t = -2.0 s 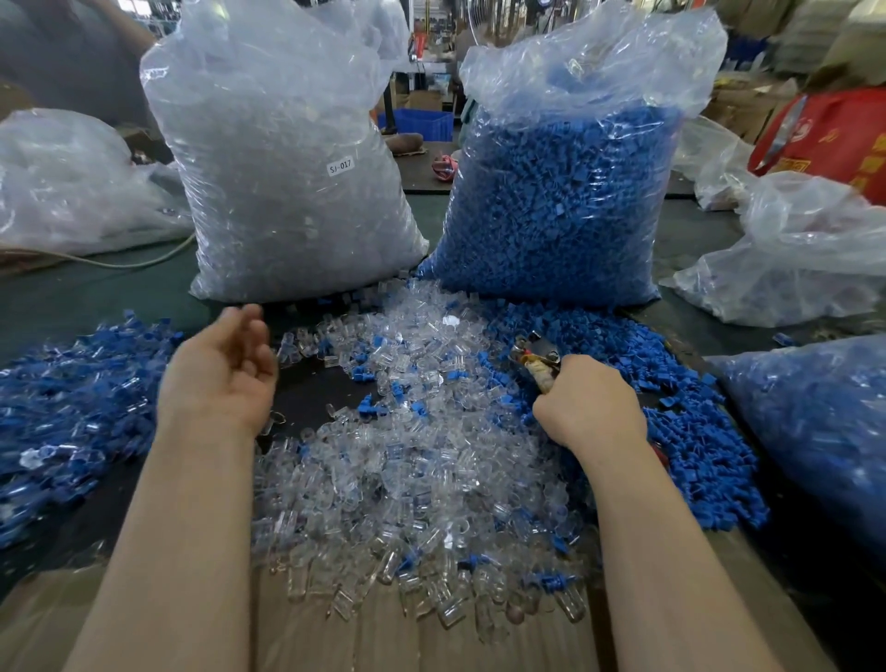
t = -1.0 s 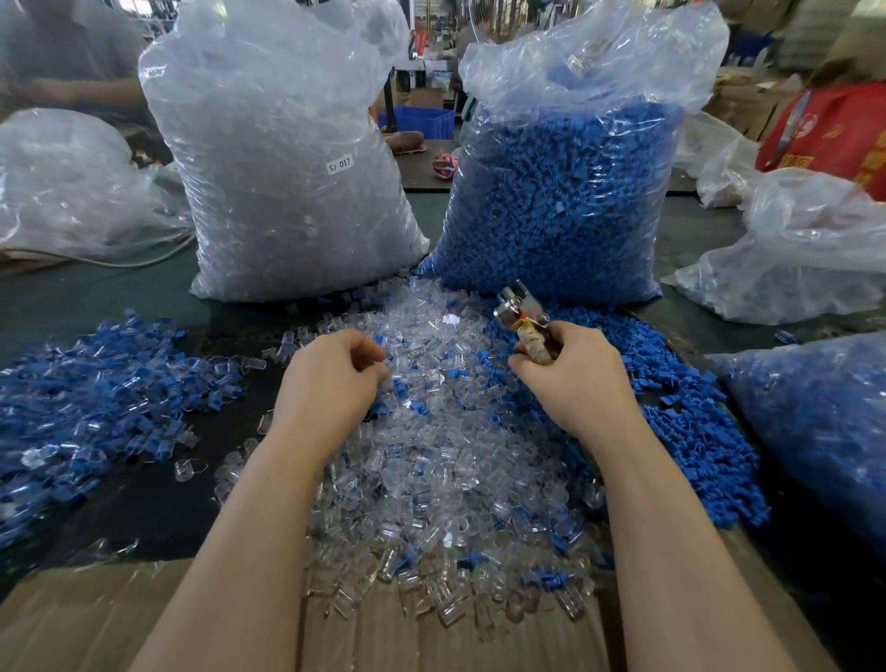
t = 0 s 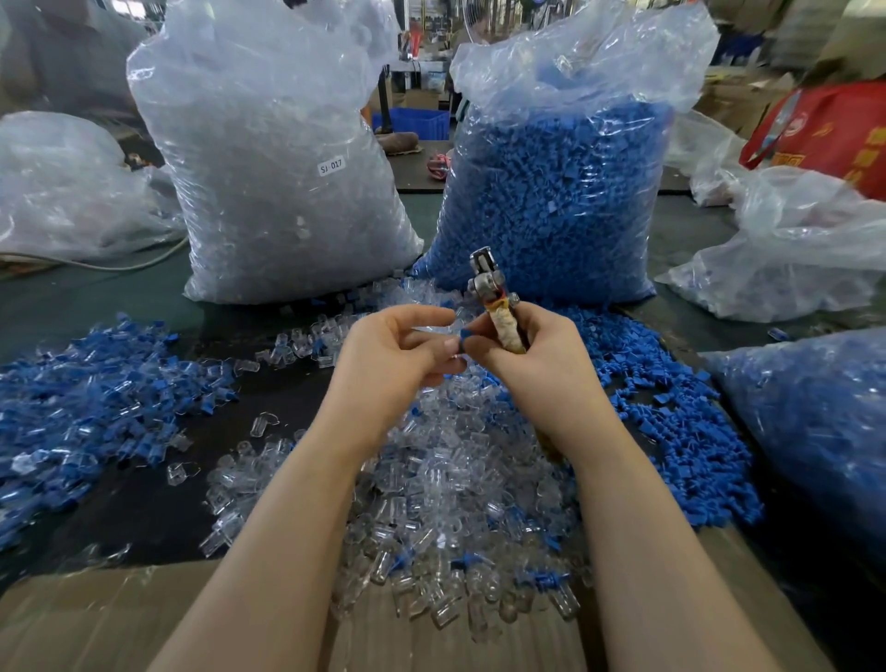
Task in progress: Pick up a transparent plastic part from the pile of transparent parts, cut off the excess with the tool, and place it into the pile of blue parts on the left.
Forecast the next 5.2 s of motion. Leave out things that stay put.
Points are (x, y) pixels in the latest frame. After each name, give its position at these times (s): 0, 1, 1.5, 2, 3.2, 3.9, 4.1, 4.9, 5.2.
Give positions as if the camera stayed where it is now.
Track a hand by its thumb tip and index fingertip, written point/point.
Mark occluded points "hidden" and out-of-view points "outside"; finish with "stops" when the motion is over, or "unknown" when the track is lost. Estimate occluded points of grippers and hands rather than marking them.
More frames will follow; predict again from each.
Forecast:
metal pliers with taped yellow handle: (505, 326) (517, 321) (503, 323) (517, 314) (496, 323) (504, 345) (501, 351) stops
small transparent plastic part: (454, 337) (440, 350) (452, 340) (460, 347) (461, 330) (448, 312) (444, 310) (362, 299) hidden
small blue plastic insert: (464, 337) (480, 339) (463, 340) (475, 324) (466, 330) (452, 308) (448, 305) (362, 294) hidden
left hand: (453, 343)/(453, 318) (431, 353)/(446, 347) (451, 335)/(460, 343) (462, 343)/(465, 340) (461, 330)/(467, 316) (440, 315)/(443, 316) (438, 311)/(444, 313) (361, 305)/(369, 306) (193, 366)/(199, 344)
right hand: (464, 340)/(470, 336) (485, 331)/(498, 341) (470, 336)/(478, 344) (481, 317)/(489, 330) (476, 329)/(488, 336) (476, 365)/(479, 362) (471, 374)/(475, 369) (489, 364)/(490, 367) (488, 367)/(495, 372)

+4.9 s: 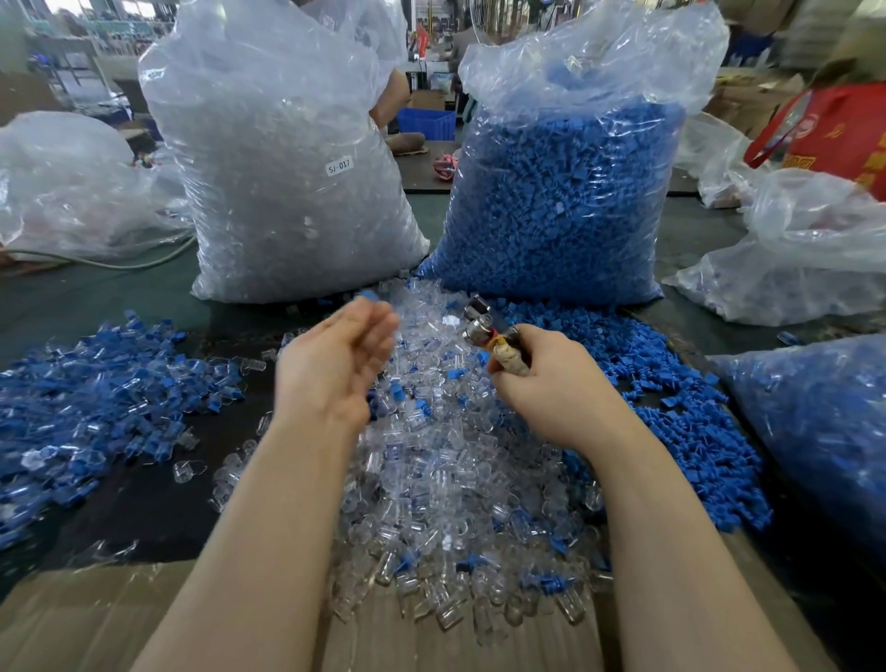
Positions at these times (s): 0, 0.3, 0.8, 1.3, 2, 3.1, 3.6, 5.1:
metal pliers with taped yellow handle: (508, 356) (508, 359) (491, 362) (480, 342) (549, 370) (547, 341) (535, 369) (537, 356)
small transparent plastic part: hidden hidden hidden hidden (381, 380) (411, 340) (408, 347) (386, 330)
left hand: (367, 305)/(375, 306) (200, 364)/(205, 343) (488, 359)/(480, 352) (463, 333)/(448, 327) (390, 386)/(389, 369) (414, 331)/(416, 333) (422, 357)/(429, 339) (384, 319)/(392, 323)
right hand: (494, 365)/(495, 369) (493, 369)/(500, 373) (477, 372)/(497, 373) (483, 368)/(478, 350) (561, 395)/(573, 395) (530, 357)/(546, 377) (530, 395)/(541, 388) (522, 379)/(541, 394)

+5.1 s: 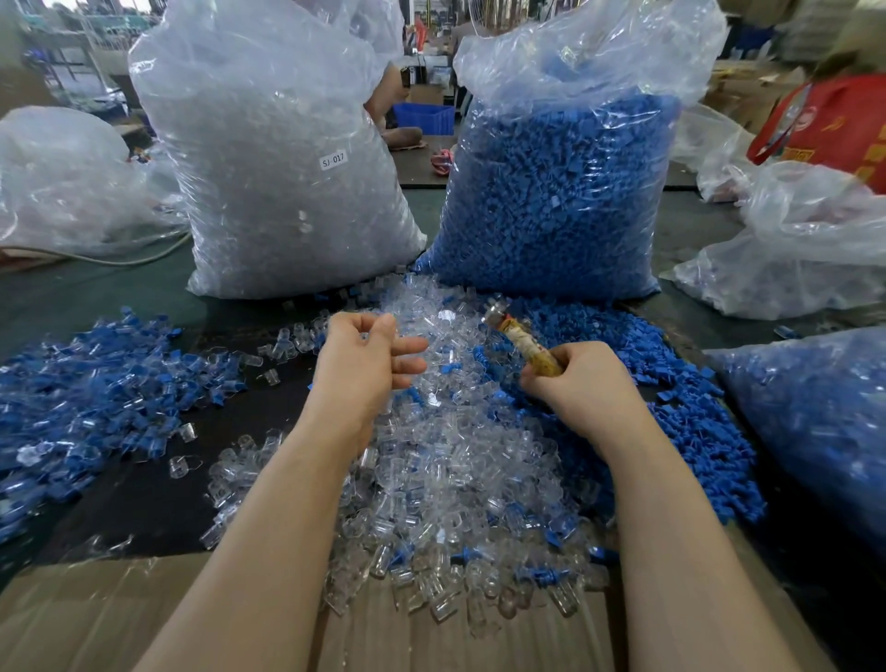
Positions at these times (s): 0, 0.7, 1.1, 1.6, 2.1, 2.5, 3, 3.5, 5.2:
metal pliers with taped yellow handle: (533, 351) (523, 347) (532, 350) (527, 345) (521, 311) (508, 306) (504, 305) (506, 335) (539, 357)
small transparent plastic part: (381, 324) (417, 330) (412, 327) (424, 333) (450, 333) (459, 327) (465, 333) (442, 313) hidden
small blue plastic insert: hidden hidden hidden hidden hidden (481, 320) (467, 320) (442, 306) hidden
left hand: (379, 313)/(387, 318) (413, 326)/(415, 324) (408, 323)/(410, 323) (422, 334)/(416, 323) (451, 336)/(441, 325) (460, 329)/(450, 327) (463, 329)/(462, 323) (438, 318)/(436, 315) (225, 305)/(241, 301)
right hand: (517, 373)/(536, 388) (505, 365)/(526, 382) (511, 375)/(530, 385) (511, 367)/(528, 378) (495, 334)/(494, 335) (481, 320)/(489, 331) (477, 323)/(473, 328) (481, 376)/(478, 363) (544, 381)/(554, 385)

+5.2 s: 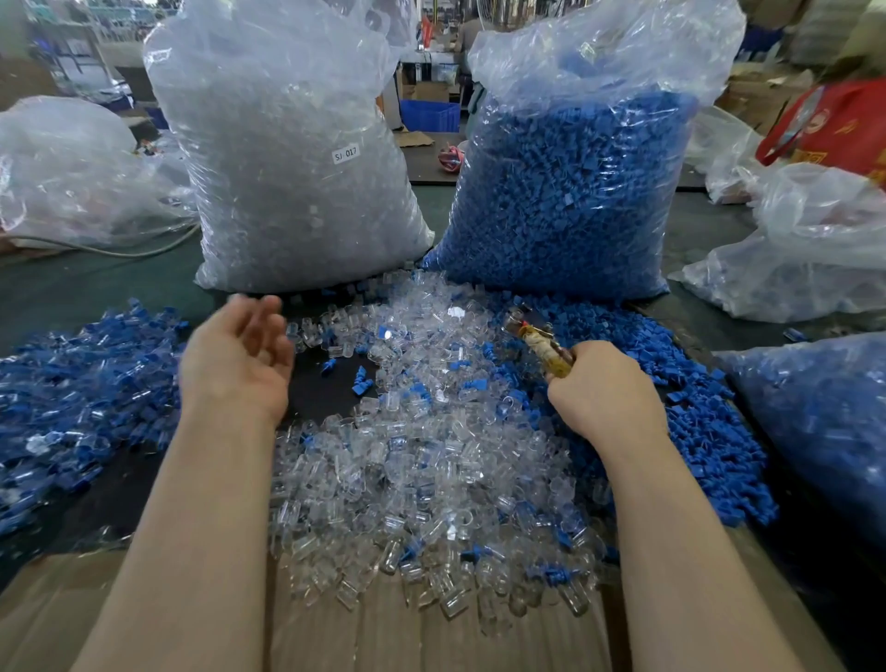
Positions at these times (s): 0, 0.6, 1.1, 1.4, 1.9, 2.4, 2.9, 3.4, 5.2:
metal pliers with taped yellow handle: (550, 356) (537, 366) (556, 316) (558, 312) (536, 307) (521, 304) (509, 308) (516, 315) (546, 351)
small transparent plastic part: hidden hidden (412, 325) (448, 326) (449, 310) (462, 322) (467, 325) (458, 319) hidden
small blue plastic insert: hidden hidden hidden hidden hidden (482, 324) (477, 322) (458, 312) hidden
left hand: (236, 298)/(252, 295) (390, 373)/(382, 357) (400, 324)/(409, 317) (447, 335)/(449, 317) (448, 309)/(443, 312) (463, 327)/(456, 325) (468, 327)/(470, 321) (456, 323)/(452, 321) (241, 307)/(247, 297)
right hand: (554, 380)/(564, 384) (551, 387)/(560, 377) (523, 336)/(531, 341) (524, 332)/(523, 329) (497, 318)/(505, 332) (484, 323)/(496, 337) (478, 325)/(490, 338) (487, 341)/(481, 337) (552, 375)/(560, 381)

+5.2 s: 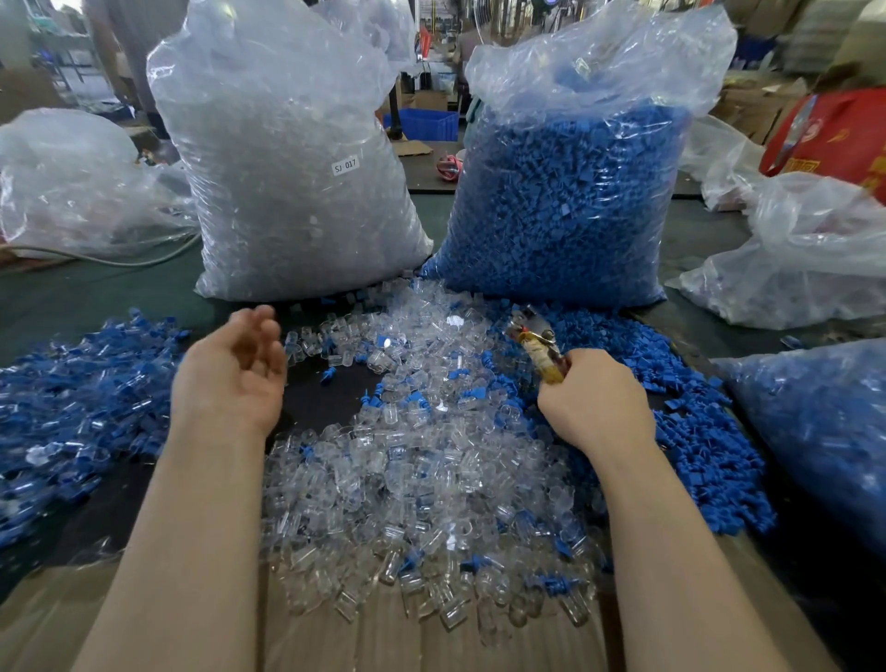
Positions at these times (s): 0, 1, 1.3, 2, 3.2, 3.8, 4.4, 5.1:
metal pliers with taped yellow handle: (544, 360) (536, 355) (537, 342) (534, 337) (505, 329) (507, 328) (510, 335) (500, 363)
small transparent plastic part: hidden hidden hidden (407, 420) (450, 335) (461, 339) (453, 329) (444, 322)
small blue plastic insert: hidden hidden hidden hidden (468, 344) (469, 335) (453, 322) (447, 316)
left hand: (241, 318)/(246, 308) (371, 384)/(377, 380) (395, 365)/(393, 359) (413, 424)/(398, 412) (453, 346)/(443, 328) (466, 347)/(459, 335) (453, 336)/(451, 330) (440, 324)/(440, 315)
right hand: (550, 384)/(558, 390) (519, 374)/(538, 386) (508, 362)/(526, 373) (508, 354)/(526, 361) (469, 342)/(487, 355) (476, 335)/(488, 343) (480, 364)/(475, 355) (487, 399)/(480, 383)

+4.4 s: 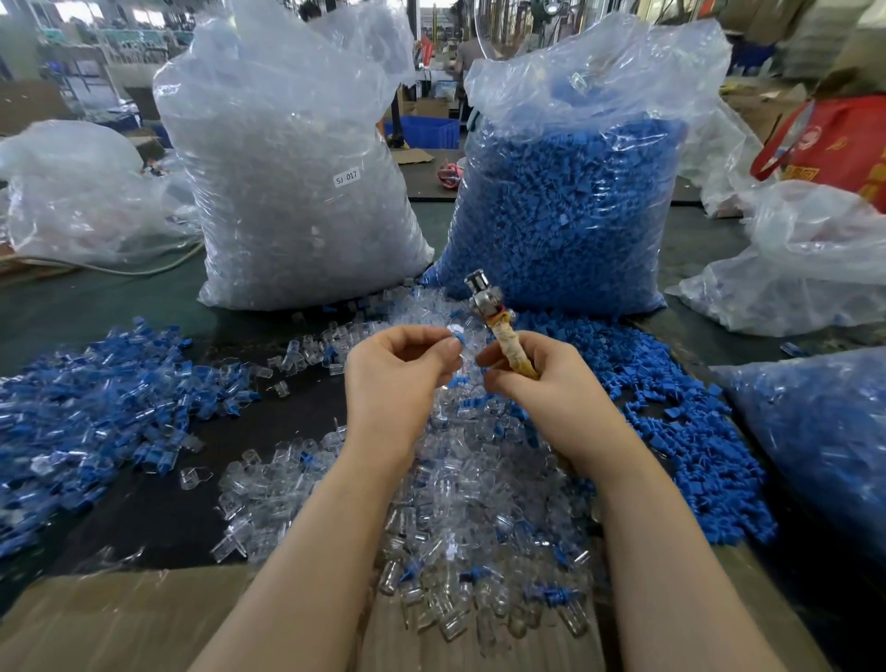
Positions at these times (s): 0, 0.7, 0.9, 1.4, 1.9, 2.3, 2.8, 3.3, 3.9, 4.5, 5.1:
metal pliers with taped yellow handle: (511, 345) (502, 372) (503, 374) (496, 371) (550, 363) (543, 383) (542, 362) (536, 341) (534, 335) (524, 335) (512, 339)
small transparent plastic part: hidden hidden hidden hidden hidden hidden hidden (434, 347) (449, 339) (457, 348) (468, 350)
left hand: (455, 346)/(453, 340) (443, 334)/(443, 326) (445, 335)/(445, 327) (439, 333)/(441, 324) (198, 365)/(203, 345) (285, 341)/(286, 330) (342, 389)/(351, 378) (434, 349)/(423, 331) (455, 345)/(445, 325) (454, 353)/(452, 344) (474, 356)/(470, 345)
right hand: (482, 374)/(476, 365) (489, 408)/(482, 392) (492, 409)/(484, 393) (495, 402)/(485, 398) (558, 387)/(564, 386) (554, 407)/(570, 405) (516, 378)/(540, 382) (503, 358)/(518, 348) (494, 352)/(502, 348) (480, 351)/(493, 339) (482, 352)/(487, 340)

